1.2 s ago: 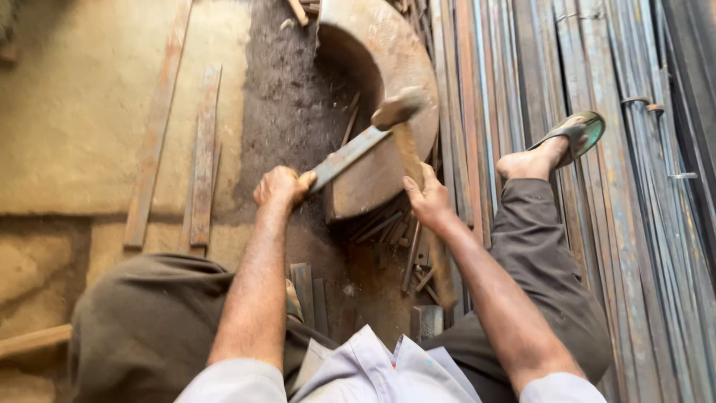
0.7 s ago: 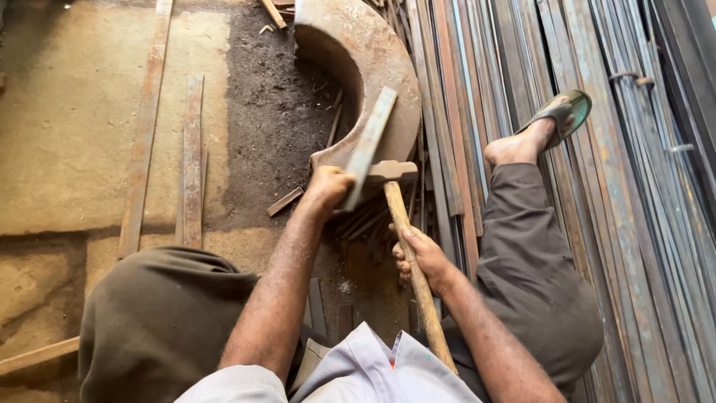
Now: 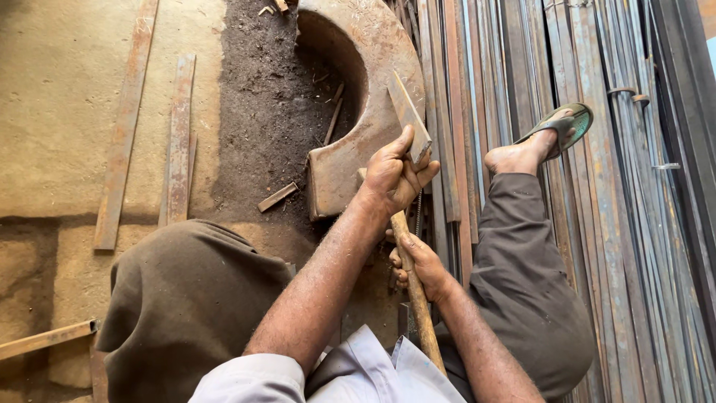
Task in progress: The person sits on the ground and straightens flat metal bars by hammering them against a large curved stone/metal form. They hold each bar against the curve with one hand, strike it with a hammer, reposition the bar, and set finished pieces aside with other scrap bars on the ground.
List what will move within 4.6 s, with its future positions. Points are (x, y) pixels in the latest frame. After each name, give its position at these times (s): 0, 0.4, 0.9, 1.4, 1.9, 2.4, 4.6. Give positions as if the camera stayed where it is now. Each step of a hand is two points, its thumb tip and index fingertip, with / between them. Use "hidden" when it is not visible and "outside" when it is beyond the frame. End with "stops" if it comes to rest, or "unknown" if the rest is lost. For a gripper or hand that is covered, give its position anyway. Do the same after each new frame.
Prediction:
wooden-handled hammer: (405, 246) (405, 248) (406, 250) (407, 240) (405, 241) (406, 249) (387, 188)
short grey flat metal bar: (409, 115) (414, 126) (418, 122) (371, 136) (171, 156) (176, 229) (176, 229)
left hand: (405, 128)/(418, 137) (392, 120)/(418, 140) (381, 109)/(428, 141) (378, 183)/(355, 175) (196, 184)/(170, 177) (326, 301)/(325, 300) (356, 255)/(358, 247)
right hand: (405, 235)/(388, 235) (404, 234)/(387, 235) (405, 235)/(389, 235) (408, 231)/(392, 231) (406, 233)/(392, 231) (406, 239)/(392, 239) (384, 205)/(381, 207)

